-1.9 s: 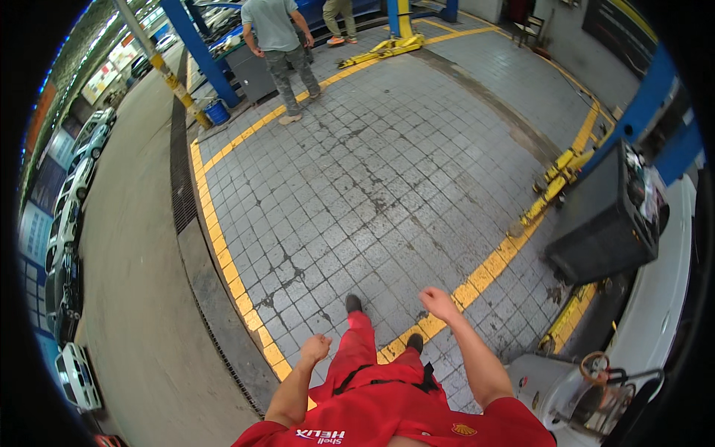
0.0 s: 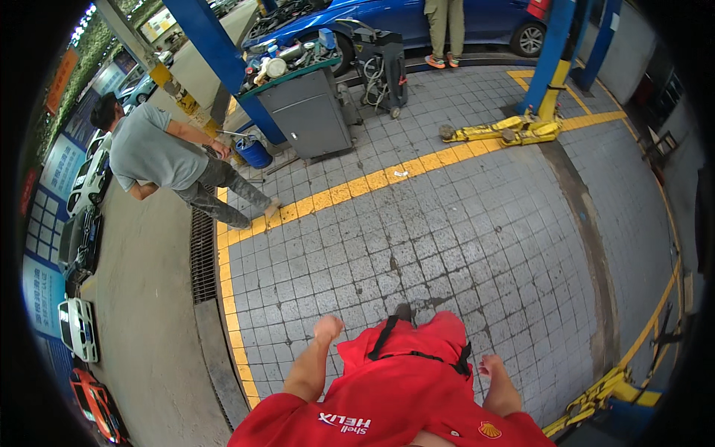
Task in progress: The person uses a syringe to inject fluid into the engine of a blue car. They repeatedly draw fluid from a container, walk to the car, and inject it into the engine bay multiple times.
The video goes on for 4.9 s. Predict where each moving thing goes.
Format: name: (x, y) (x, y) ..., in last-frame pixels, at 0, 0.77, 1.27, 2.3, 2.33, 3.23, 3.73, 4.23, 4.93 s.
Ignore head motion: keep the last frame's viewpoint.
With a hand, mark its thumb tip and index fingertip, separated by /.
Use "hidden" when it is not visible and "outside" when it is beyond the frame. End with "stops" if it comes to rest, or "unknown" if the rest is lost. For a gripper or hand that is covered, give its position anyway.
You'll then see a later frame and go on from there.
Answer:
large translucent syringe with black plunger: hidden (258, 74) (258, 74) (259, 81) (261, 80) (230, 47) (270, 86) (247, 119) (219, 127)
left hand: (345, 323)/(340, 325) (362, 219)/(358, 227) (337, 156)/(335, 168) (253, 89)/(247, 84) (252, 88)/(246, 82) (227, 55)/(219, 50) (283, 91)/(288, 93) (253, 119)/(264, 109) (225, 126)/(234, 118)
right hand: (483, 357)/(481, 361) (474, 166)/(473, 170) (447, 175)/(452, 176) (412, 121)/(416, 129) (413, 122)/(417, 130) (383, 101)/(383, 104) (293, 89)/(294, 99) (276, 106)/(270, 99) (246, 104)/(246, 103)

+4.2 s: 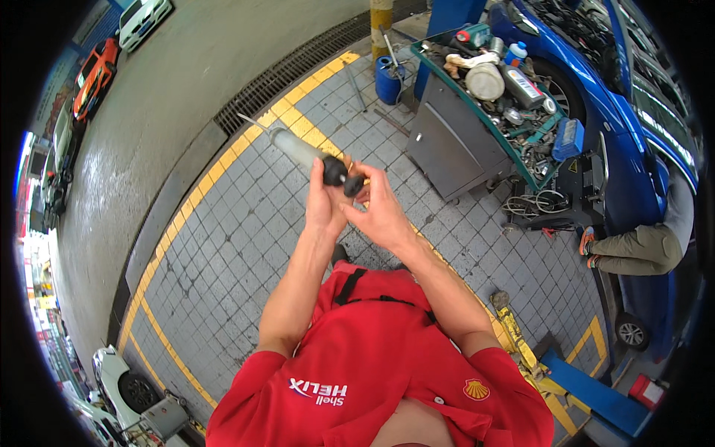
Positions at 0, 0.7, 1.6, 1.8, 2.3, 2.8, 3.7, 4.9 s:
large translucent syringe with black plunger: (304, 154) (243, 145) (250, 145) (270, 144) (295, 174) (308, 164) (388, 247) (401, 265)
left hand: (312, 161)/(346, 158) (254, 150)/(286, 139) (281, 153)/(298, 144) (296, 152)/(306, 144) (303, 164)/(313, 176) (315, 160)/(324, 172) (372, 249)/(366, 261) (369, 265)/(361, 272)
right hand: (343, 204)/(359, 169) (296, 165)/(301, 161) (335, 164)/(337, 166) (304, 182)/(326, 176) (304, 204)/(310, 193) (313, 201)/(330, 190) (379, 241)/(375, 249) (397, 264)/(392, 268)

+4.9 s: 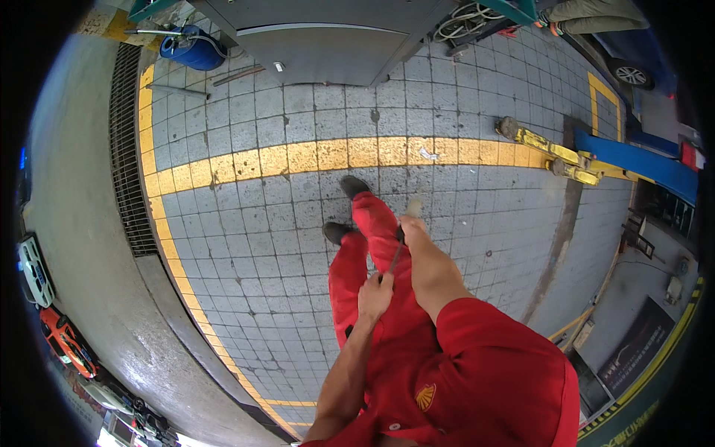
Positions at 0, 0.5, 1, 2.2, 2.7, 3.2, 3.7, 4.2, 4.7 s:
large translucent syringe with black plunger: (410, 218) (400, 193) (281, 199) (70, 164) (53, 128) (81, 58) (114, 6) outside hidden
left hand: (388, 269)/(386, 277) (389, 226)/(371, 232) (301, 277)/(284, 281) (61, 209)/(72, 211) (87, 192)/(102, 190) (60, 154)/(71, 154) (67, 89)/(70, 93) (97, 23)/(97, 28) unknown
right hand: (401, 209)/(400, 216) (378, 193)/(375, 202) (274, 188)/(282, 195) (64, 167)/(72, 169) (55, 134)/(60, 130) (76, 68)/(80, 70) (111, 9)/(111, 14) outside unknown

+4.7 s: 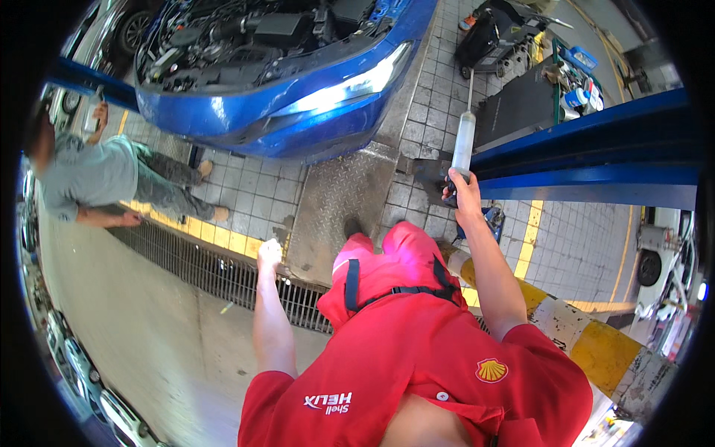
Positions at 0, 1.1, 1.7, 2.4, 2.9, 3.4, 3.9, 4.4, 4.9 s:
large translucent syringe with black plunger: (463, 149) outside outside outside outside outside outside outside outside
left hand: (277, 239)/(280, 242) (349, 65)/(322, 66) (356, 56)/(327, 62) outside outside outside outside outside outside
right hand: (452, 171)/(456, 171) (449, 9)/(452, 7) outside outside outside outside outside outside outside

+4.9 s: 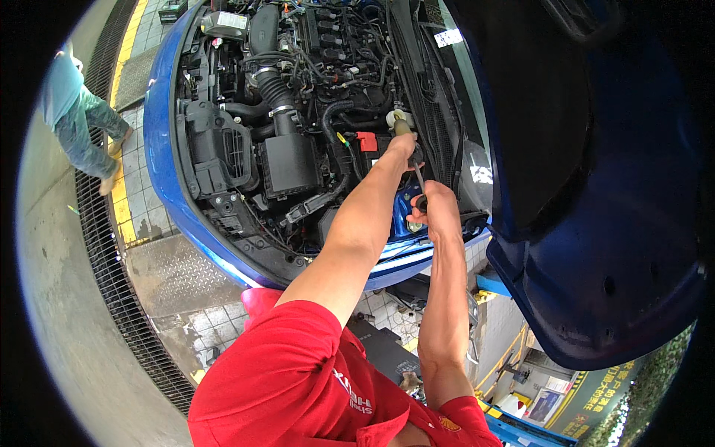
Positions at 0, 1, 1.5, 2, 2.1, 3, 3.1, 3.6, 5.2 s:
large translucent syringe with black plunger: (404, 134) (406, 144) (394, 153) (385, 151) (382, 147) (365, 157) (358, 161) (350, 163) (105, 335)
left hand: (415, 135)/(416, 143) (414, 145)/(417, 155) (398, 153)/(397, 165) (383, 151)/(384, 164) (383, 147)/(383, 161) (355, 153)/(356, 166) (347, 160)/(347, 169) (335, 171)/(333, 171) (135, 351)/(127, 337)
right hand: (427, 185)/(416, 191) (427, 201)/(418, 199) (376, 223)/(388, 211) (389, 189)/(380, 191) (393, 170)/(386, 174) (390, 128)/(387, 132) (387, 129)/(386, 131) (386, 131)/(386, 130) (61, 345)/(55, 327)

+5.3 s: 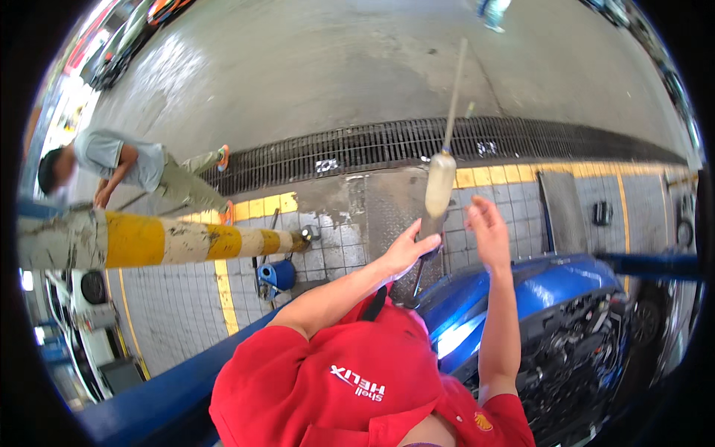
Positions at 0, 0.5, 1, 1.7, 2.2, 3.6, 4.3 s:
large translucent syringe with black plunger: (438, 191) (291, 142) (246, 138) (190, 143) (184, 152) (187, 175) (188, 175)
left hand: (437, 237)/(438, 223) (313, 151)/(319, 151) (256, 134)/(268, 133) (197, 141)/(207, 137) (192, 149)/(196, 147) (191, 171)/(194, 168) (190, 171)/(193, 168)
right hand: (472, 211)/(472, 201) (361, 198)/(365, 183) (311, 145)/(308, 137) (214, 128)/(217, 126) (184, 137)/(190, 135) (180, 165)/(183, 164) (182, 166)/(184, 163)

